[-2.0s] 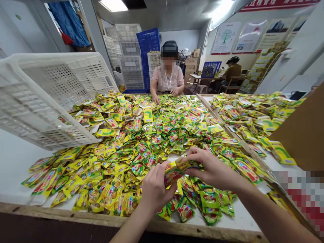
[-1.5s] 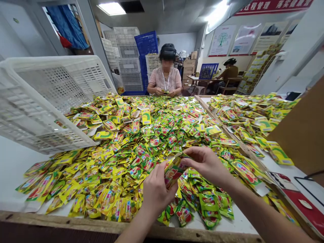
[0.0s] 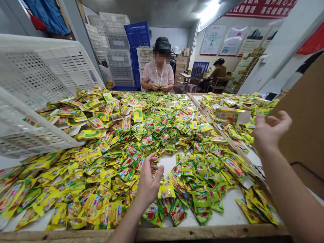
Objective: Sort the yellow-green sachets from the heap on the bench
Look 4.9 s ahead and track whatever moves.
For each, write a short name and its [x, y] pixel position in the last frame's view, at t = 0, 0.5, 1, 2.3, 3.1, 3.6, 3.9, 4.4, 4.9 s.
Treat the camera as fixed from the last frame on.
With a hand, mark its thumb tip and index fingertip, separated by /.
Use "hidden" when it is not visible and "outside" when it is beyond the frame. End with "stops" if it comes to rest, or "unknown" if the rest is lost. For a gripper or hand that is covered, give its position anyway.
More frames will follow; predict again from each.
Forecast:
small yellow-green carton: [91, 134] [91, 134] [91, 134] [99, 133] [175, 163] [176, 170] [171, 172] [168, 168] [168, 166]
bunch of yellow-green sachets: hidden hidden hidden [178, 168] [199, 154] [183, 158] hidden hidden hidden
left hand: [162, 165]/[156, 156] [169, 175]/[170, 169] [111, 167]/[117, 164] [98, 136]/[99, 131] [179, 173]/[169, 153] [177, 175]/[172, 159] [179, 178]/[169, 161] [175, 175]/[170, 160] [170, 165]/[165, 161]
right hand: [244, 118]/[260, 114] [198, 147]/[195, 145] unknown

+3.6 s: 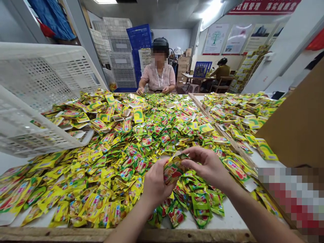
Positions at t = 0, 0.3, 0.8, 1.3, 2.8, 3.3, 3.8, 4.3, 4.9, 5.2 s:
small yellow-green carton: [172, 171] [167, 172] [166, 169] [166, 166] hidden hidden hidden hidden hidden hidden
small yellow-green carton: [138, 115] [138, 115] [138, 115] [138, 115] [138, 115] [138, 115] [139, 112] [149, 126] [169, 157] [173, 168]
bunch of yellow-green sachets: hidden hidden hidden hidden [187, 155] [167, 171] [183, 161] [187, 160] [209, 152] [192, 161]
left hand: [175, 176]/[170, 159] [177, 178]/[168, 162] [173, 176]/[168, 161] [168, 166]/[164, 161] [142, 150]/[139, 151] [166, 167]/[157, 171] [146, 116]/[137, 112] unknown
right hand: [180, 162]/[178, 157] [175, 163]/[174, 167] [167, 170]/[169, 175] [172, 167]/[173, 161] [181, 157]/[180, 155] [171, 167]/[167, 171] [184, 159]/[184, 166] [188, 159]/[187, 164] [202, 153]/[203, 151] [193, 166]/[188, 161]

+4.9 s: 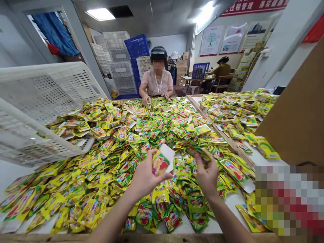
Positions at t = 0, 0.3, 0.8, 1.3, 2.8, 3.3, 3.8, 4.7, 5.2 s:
small yellow-green carton: [162, 161] [165, 171] [164, 179] [160, 175] hidden hidden hidden hidden hidden
bunch of yellow-green sachets: [200, 154] [179, 164] [173, 167] [163, 162] hidden hidden hidden hidden hidden
bunch of yellow-green sachets: hidden hidden hidden hidden hidden hidden [183, 148] [172, 163] [168, 174]
left hand: [167, 169]/[159, 153] [173, 176]/[163, 160] [166, 184]/[165, 168] [166, 181]/[160, 162] [144, 159]/[140, 153] [138, 157]/[131, 155] [136, 154]/[133, 150] [171, 169]/[168, 161] [171, 182]/[170, 166]
right hand: [194, 155]/[195, 154] [181, 169]/[176, 163] [173, 175]/[165, 173] [164, 164]/[166, 160] unknown

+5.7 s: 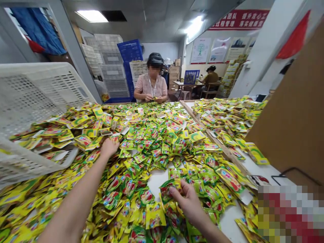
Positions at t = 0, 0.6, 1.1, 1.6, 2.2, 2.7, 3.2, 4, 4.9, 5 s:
small yellow-green carton: [114, 138] [163, 190] [160, 202] [160, 201] [160, 206] [155, 213] [237, 129] hidden hidden hidden
bunch of yellow-green sachets: [171, 189] [189, 177] [173, 187] [165, 184] hidden hidden hidden hidden hidden hidden
bunch of yellow-green sachets: hidden hidden hidden hidden hidden hidden hidden [187, 161] [156, 210] [158, 216]
left hand: [119, 141]/[111, 139] [165, 200]/[160, 179] [165, 203]/[163, 185] [165, 202]/[160, 182] [168, 209]/[159, 182] [156, 208]/[151, 200] [148, 200]/[141, 186] [138, 203]/[138, 198] [154, 211]/[153, 206] [156, 216]/[157, 215]
right hand: [169, 186]/[166, 186] [187, 179]/[186, 170] [174, 195]/[168, 192] [166, 186]/[167, 182] [163, 200]/[164, 201] [167, 203]/[168, 189] [232, 138]/[258, 130] [183, 159]/[182, 157] [160, 211]/[157, 199] [160, 211]/[161, 205]

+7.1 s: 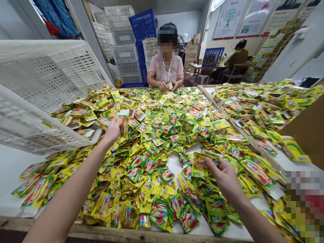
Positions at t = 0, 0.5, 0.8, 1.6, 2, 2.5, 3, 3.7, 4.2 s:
small yellow-green carton: [123, 124] [171, 173] [172, 176] [178, 173] [175, 177] hidden hidden hidden hidden
bunch of yellow-green sachets: [205, 163] [180, 160] [184, 164] hidden hidden hidden hidden hidden hidden
bunch of yellow-green sachets: hidden hidden hidden hidden hidden hidden [203, 146] [181, 159] [201, 157]
left hand: [126, 123]/[127, 127] [174, 177]/[165, 163] [177, 177]/[167, 165] [181, 179]/[171, 161] [171, 174]/[169, 171] [167, 173]/[159, 162] [168, 155]/[169, 151] [176, 157]/[170, 162] [136, 134]/[134, 134]
right hand: [205, 156]/[202, 150] [183, 164]/[177, 155] [183, 168]/[178, 160] [177, 178]/[176, 176] [180, 179]/[179, 172] [223, 125]/[221, 127] [201, 150]/[206, 151] [187, 155]/[185, 156] [198, 158]/[197, 160]

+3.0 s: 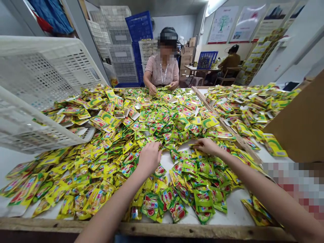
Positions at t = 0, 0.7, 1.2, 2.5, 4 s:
small yellow-green carton: hidden hidden hidden [166, 169] [169, 180]
bunch of yellow-green sachets: [194, 144] [171, 154] [189, 152] [190, 154] [175, 165]
left hand: [160, 152]/[161, 148] [165, 152]/[161, 157] [130, 132]/[128, 133] [168, 176]/[161, 163] [172, 182]/[164, 170]
right hand: [192, 147]/[197, 148] [176, 149]/[175, 151] [186, 153]/[186, 156] [184, 161]/[180, 154] [167, 172]/[177, 172]

